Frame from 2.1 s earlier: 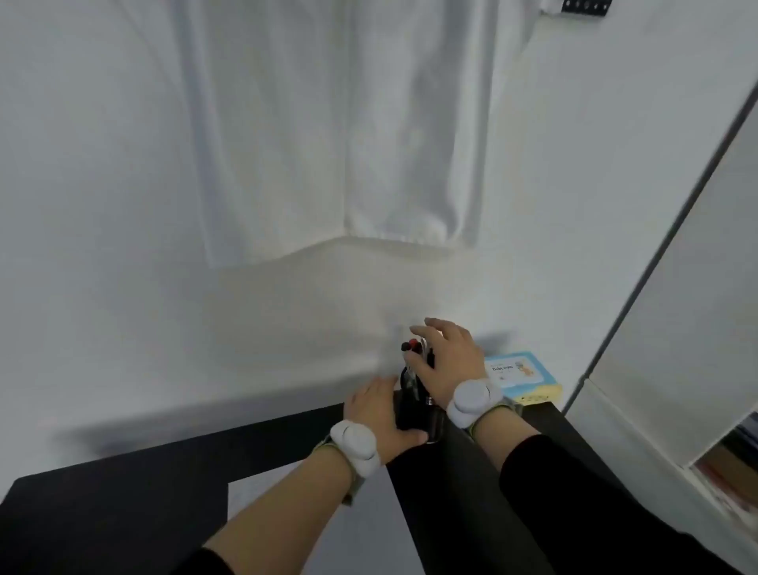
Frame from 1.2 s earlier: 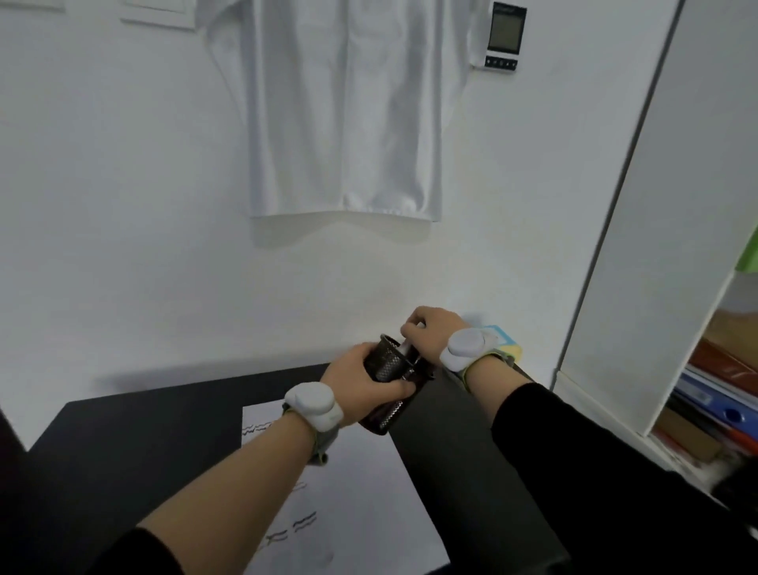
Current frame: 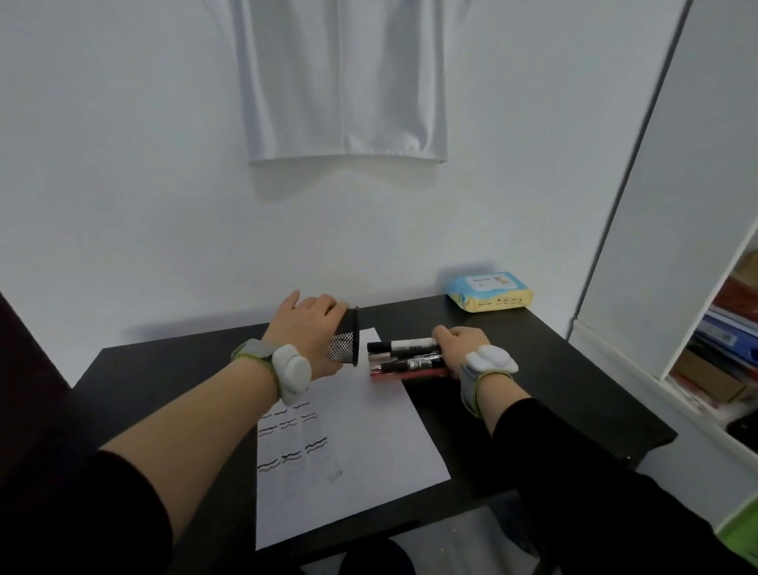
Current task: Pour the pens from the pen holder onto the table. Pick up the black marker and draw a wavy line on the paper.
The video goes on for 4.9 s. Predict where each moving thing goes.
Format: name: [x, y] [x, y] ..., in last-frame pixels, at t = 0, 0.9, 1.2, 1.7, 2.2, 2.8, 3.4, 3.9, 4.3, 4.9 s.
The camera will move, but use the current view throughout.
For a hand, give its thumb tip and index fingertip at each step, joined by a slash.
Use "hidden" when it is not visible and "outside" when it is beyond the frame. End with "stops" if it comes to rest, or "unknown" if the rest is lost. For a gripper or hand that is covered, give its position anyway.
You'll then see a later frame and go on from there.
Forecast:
black mesh pen holder: [339, 337] [333, 292] [360, 283] [398, 289] stops
bunch of pens: [409, 360] [392, 385] [388, 384] [394, 383] [395, 381] [406, 378] [406, 378] [445, 365] stops
black marker: [405, 345] [371, 350] [377, 358] [390, 356] [392, 352] [410, 347] [411, 336] [367, 353] [365, 344] [358, 345]
sheet of paper with wavy lines: [346, 436] [346, 436] [346, 436] [346, 436] [346, 436] [346, 436] [346, 436] [354, 414] [343, 422] [344, 415]
black marker cap: [379, 347] [368, 350] [373, 358] [387, 356] [388, 352] [393, 351] [396, 334] [352, 346] [352, 337] [345, 341]
red marker cap: hidden hidden hidden [378, 334] [376, 337] [357, 340] stops
left hand: [345, 359]/[349, 302] [354, 292]/[324, 272] [376, 282]/[352, 276] [412, 298]/[386, 279] [367, 319]/[357, 296] [319, 410]/[308, 363] [324, 413]/[307, 372] [321, 414]/[307, 374] [308, 430]/[300, 380] [318, 400]/[303, 364]
right hand: [436, 327]/[435, 351] [379, 341]/[379, 327] [387, 335]/[388, 337] [403, 329]/[400, 334] [404, 328]/[400, 340] [407, 352]/[407, 334] [406, 346]/[407, 338] [364, 355]/[371, 343] [364, 347]/[375, 345] [362, 343]/[364, 339]

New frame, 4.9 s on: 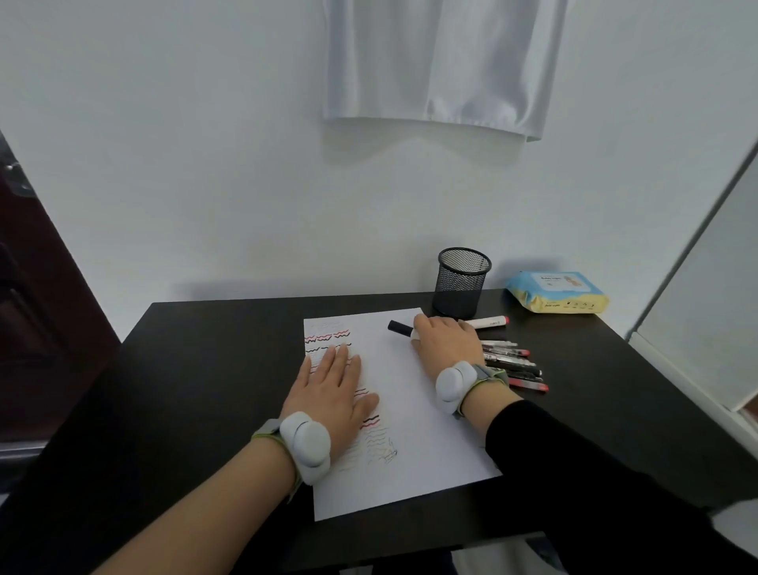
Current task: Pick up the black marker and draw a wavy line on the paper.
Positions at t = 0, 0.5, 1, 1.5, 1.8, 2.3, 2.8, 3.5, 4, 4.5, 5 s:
bunch of pens: [513, 364] [521, 359] [461, 353] [458, 343] [456, 334] stops
black marker: [413, 333] [427, 326] [463, 316] [393, 368] [414, 337] [428, 335] [467, 316] [403, 313] [395, 328] [389, 330] [396, 329]
sheet of paper with wavy lines: [393, 405] [387, 413] [381, 431] [382, 439] stops
black marker cap: [400, 327] [412, 319] [447, 307] [367, 368] [373, 362] [393, 358] [344, 382] [329, 338] [331, 345] stops
left hand: [373, 388]/[357, 347] [365, 402]/[353, 352] [372, 399]/[335, 337] [378, 371]/[375, 362] [389, 363]/[378, 362] [382, 363]/[375, 361] [347, 383]/[337, 349] [339, 336]/[333, 331] [342, 345]/[332, 336] stops
right hand: [419, 333]/[420, 327] [426, 324]/[432, 319] [454, 320]/[458, 305] [402, 355]/[405, 361] [397, 323]/[400, 340] [429, 317]/[414, 339] [462, 296]/[447, 319] [376, 319]/[383, 327] [369, 337]/[377, 340] [365, 339]/[374, 345] [375, 339]/[383, 344]

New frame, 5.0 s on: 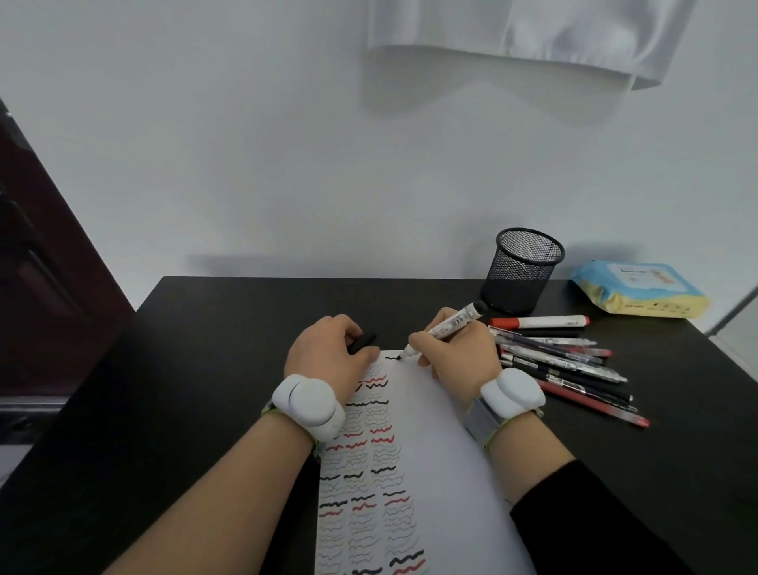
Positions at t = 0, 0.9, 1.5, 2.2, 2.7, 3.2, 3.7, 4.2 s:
black marker: [443, 328] [457, 329] [475, 324] [484, 324] [517, 303] [540, 297] [525, 338] [495, 363]
black marker cap: [362, 341] [361, 341] [361, 342] [361, 342] [359, 327] [389, 329] [416, 378] [427, 392]
left hand: [377, 341]/[363, 330] [376, 341]/[363, 330] [376, 341]/[363, 330] [375, 341]/[362, 330] [373, 323]/[364, 318] [399, 343]/[400, 329] [420, 396]/[425, 375] [432, 403]/[440, 383]
right hand: [416, 339]/[425, 346] [430, 338]/[437, 347] [451, 330]/[454, 339] [459, 329]/[462, 341] [482, 291]/[489, 298] [511, 285]/[509, 296] [492, 323]/[508, 345] [465, 350]/[477, 364]

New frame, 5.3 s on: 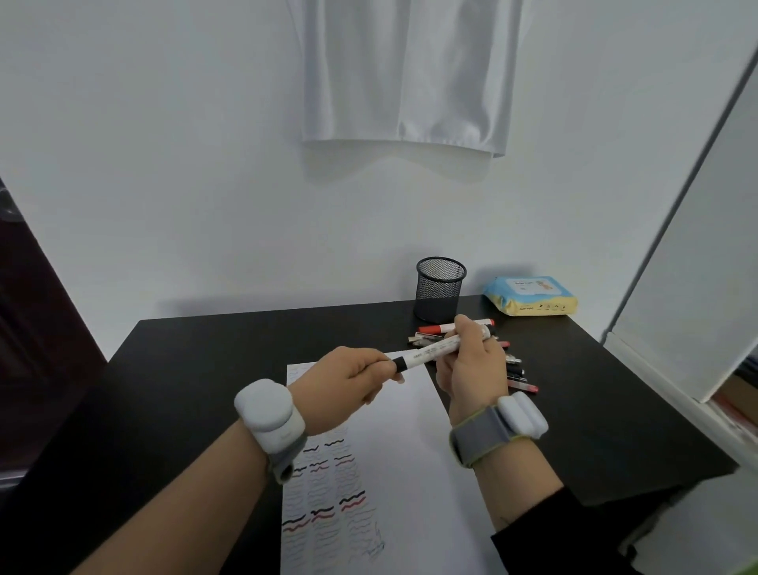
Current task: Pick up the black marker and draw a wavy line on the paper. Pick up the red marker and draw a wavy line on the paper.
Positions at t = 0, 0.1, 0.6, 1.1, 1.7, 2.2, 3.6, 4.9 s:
black marker: [435, 350] [435, 351] [425, 320] [461, 234] [445, 256] [437, 268] stops
red marker: [454, 326] [454, 326] [454, 326] [454, 326] [454, 326] [454, 326] [460, 313] [412, 324]
black marker cap: [398, 364] [399, 365] [394, 348] [437, 260] [439, 291] [437, 299] hidden hidden
red marker cap: [429, 330] [429, 330] [429, 330] [429, 330] [429, 330] [429, 330] [430, 317] [383, 346]
left hand: [391, 358]/[402, 377] [393, 359]/[405, 377] [403, 349]/[405, 340] [391, 356]/[380, 325] [397, 365]/[388, 334] [397, 365]/[388, 337] [394, 366]/[384, 342] [395, 348]/[387, 334]
right hand: [458, 315]/[449, 338] [460, 315]/[450, 337] [429, 295]/[428, 310] [461, 223]/[462, 227] [447, 248]/[448, 217] [439, 258]/[439, 241] [471, 319]/[477, 315] [398, 308]/[408, 331]

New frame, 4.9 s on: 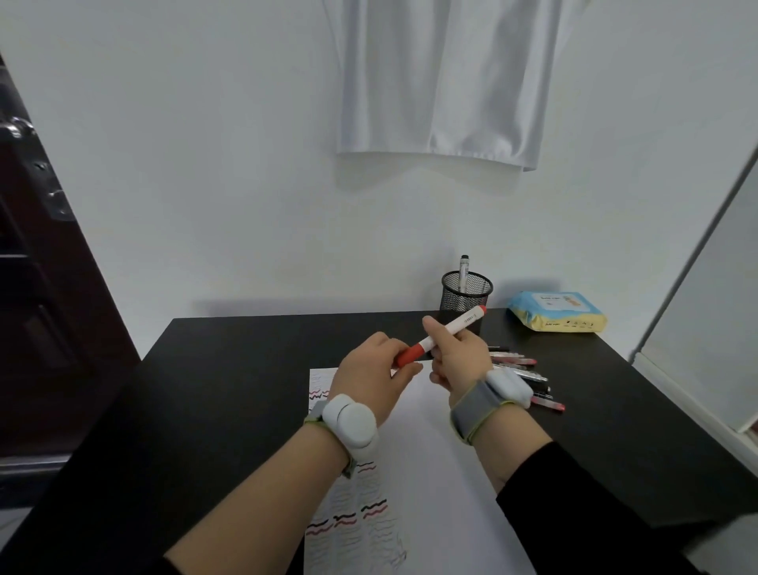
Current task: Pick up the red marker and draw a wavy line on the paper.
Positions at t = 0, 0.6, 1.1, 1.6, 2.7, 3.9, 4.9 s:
red marker: [442, 334] [433, 335] [446, 341] [449, 326] [393, 352] [411, 349] [431, 346]
red marker cap: [409, 354] [406, 358] [393, 371] [342, 362] stops
left hand: [421, 358]/[413, 343] [397, 381]/[403, 368] [385, 383]/[374, 373] [349, 362]/[334, 364] stops
right hand: [425, 318]/[434, 341] [421, 328]/[425, 345] [433, 335]/[424, 358] [433, 318]/[431, 336] [373, 354]/[380, 361] [395, 355]/[399, 360] [415, 349]/[417, 358]

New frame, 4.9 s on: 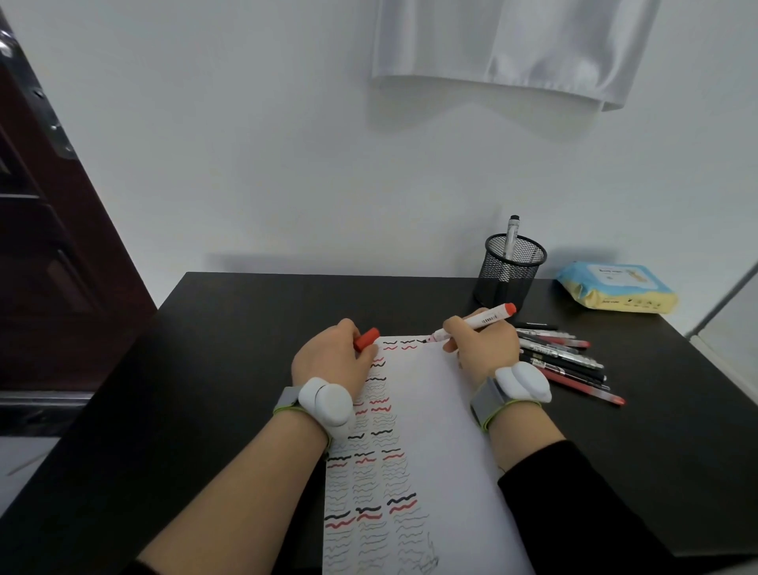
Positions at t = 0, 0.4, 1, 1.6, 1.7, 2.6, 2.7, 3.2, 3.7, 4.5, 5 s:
red marker: [473, 321] [469, 323] [486, 319] [465, 297] [465, 298] [444, 305] [453, 304] [486, 301] [500, 306] [572, 228] [552, 220]
red marker cap: [367, 338] [366, 338] [368, 337] [375, 327] [375, 326] [392, 327] [402, 327] [436, 327] [449, 334] [529, 256] [525, 256]
left hand: [374, 338]/[358, 339] [374, 337]/[357, 338] [378, 334]/[362, 337] [386, 336]/[380, 324] [385, 337]/[379, 324] [398, 336]/[399, 331] [404, 330]/[407, 340] [436, 327]/[435, 348] [444, 327]/[442, 360] [466, 365]/[450, 325] [469, 378]/[454, 337]
right hand: [451, 323]/[452, 333] [451, 325]/[452, 334] [463, 316]/[461, 329] [444, 287]/[449, 297] [452, 279]/[453, 299] [434, 287]/[437, 301] [442, 287]/[445, 304] [475, 288]/[467, 304] [482, 291]/[475, 312] [573, 215]/[563, 218] [562, 212]/[589, 173]

